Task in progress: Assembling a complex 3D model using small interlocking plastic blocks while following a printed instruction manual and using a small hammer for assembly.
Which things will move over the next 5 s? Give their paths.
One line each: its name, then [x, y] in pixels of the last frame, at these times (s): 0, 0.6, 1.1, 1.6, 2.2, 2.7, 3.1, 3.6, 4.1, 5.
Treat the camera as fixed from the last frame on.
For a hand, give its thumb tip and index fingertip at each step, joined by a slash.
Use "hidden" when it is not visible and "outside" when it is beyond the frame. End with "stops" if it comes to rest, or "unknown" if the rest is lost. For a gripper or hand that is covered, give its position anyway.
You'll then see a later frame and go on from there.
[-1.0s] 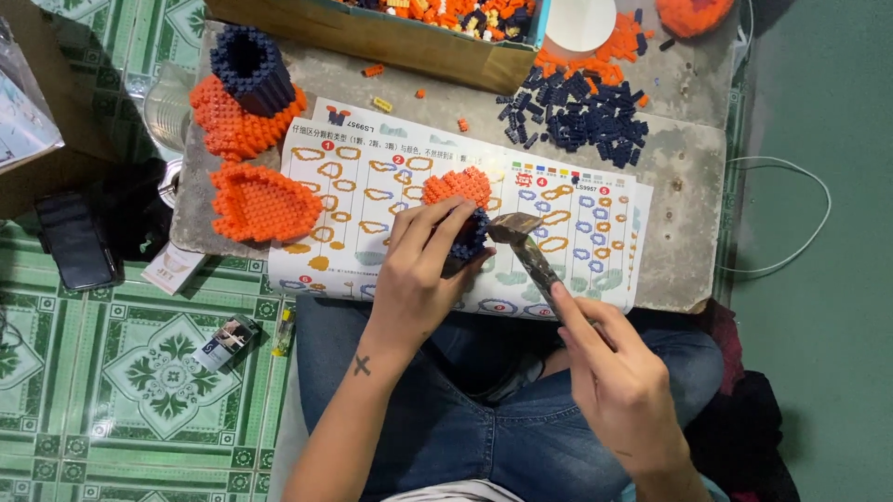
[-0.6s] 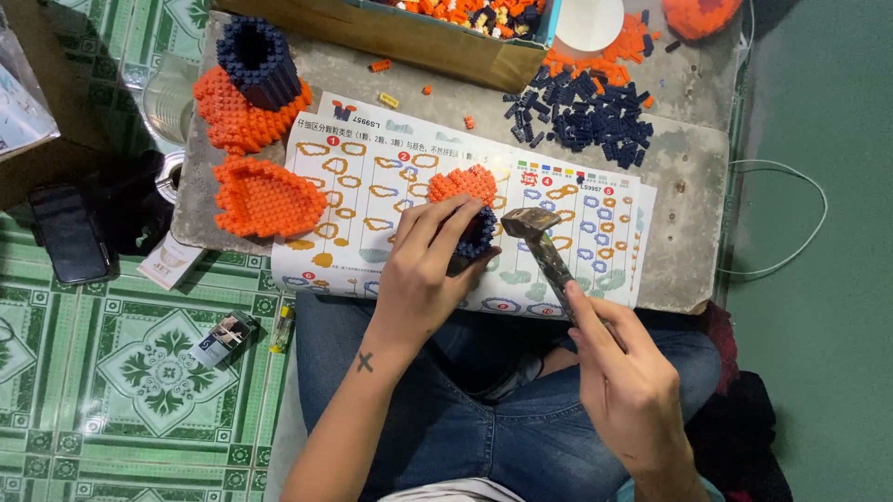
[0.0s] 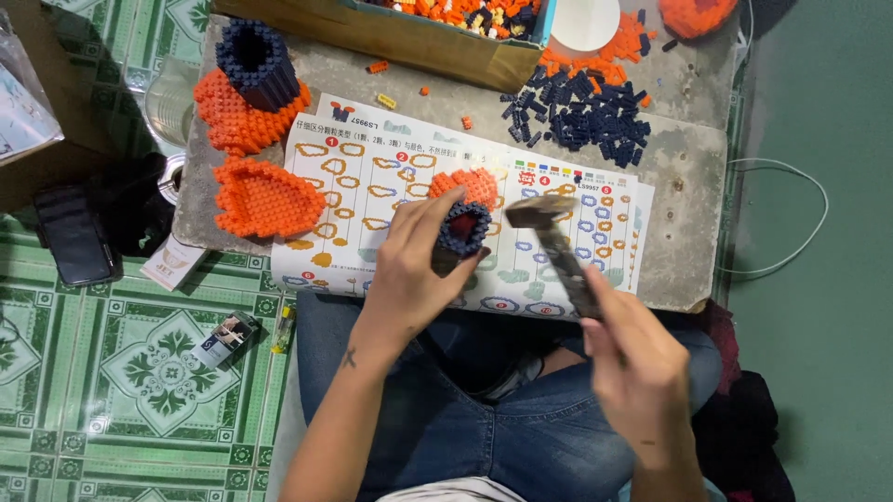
small metal hammer: [561, 258] [628, 289] [617, 299] [639, 316] [638, 319] [714, 304] [716, 282] [727, 250] [695, 225] [681, 234]
navy tube block assembly with orange foot: [463, 215] [491, 289] [488, 292] [504, 338] [437, 356] [450, 372] [469, 333] [488, 270] [510, 247] [473, 248]
left hand: [477, 258]/[461, 186] [479, 330]/[467, 244] [521, 320]/[474, 240] [457, 330]/[495, 271] [421, 288]/[469, 292] [416, 340]/[475, 287] [488, 339]/[471, 265] [498, 279]/[517, 225] [504, 276]/[547, 202] [479, 258]/[468, 253]
right hand: [581, 321]/[591, 269] [645, 348]/[651, 299] [635, 354]/[643, 305] [636, 388]/[669, 324] [639, 390]/[667, 328] [699, 359]/[726, 320] [701, 338]/[716, 298] [703, 296]/[719, 260] [665, 274]/[691, 237] [655, 280]/[680, 243]

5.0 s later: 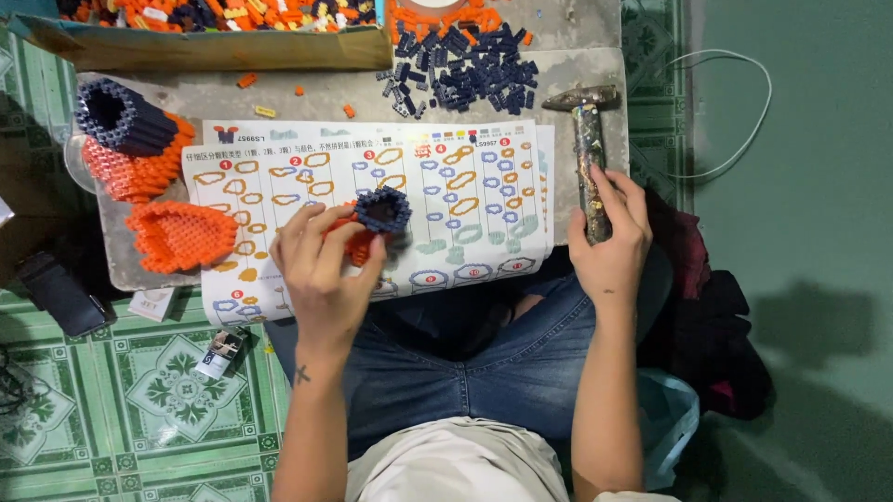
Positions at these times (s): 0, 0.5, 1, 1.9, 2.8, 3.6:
navy tube block assembly with orange foot: [368, 223] [339, 210] [332, 206] [288, 171] stops
small cluster of navy blocks: hidden hidden hidden hidden [467, 140] [439, 165]
left hand: [379, 230]/[364, 229] [338, 226]/[329, 213] [330, 226]/[322, 209] [326, 214]/[307, 183] [451, 142]/[459, 139] [442, 169]/[438, 147]
right hand: [579, 208]/[593, 162] [578, 207]/[589, 166] [575, 204]/[592, 179] [510, 170]/[514, 163] [473, 153]/[472, 131] [457, 179]/[456, 157]

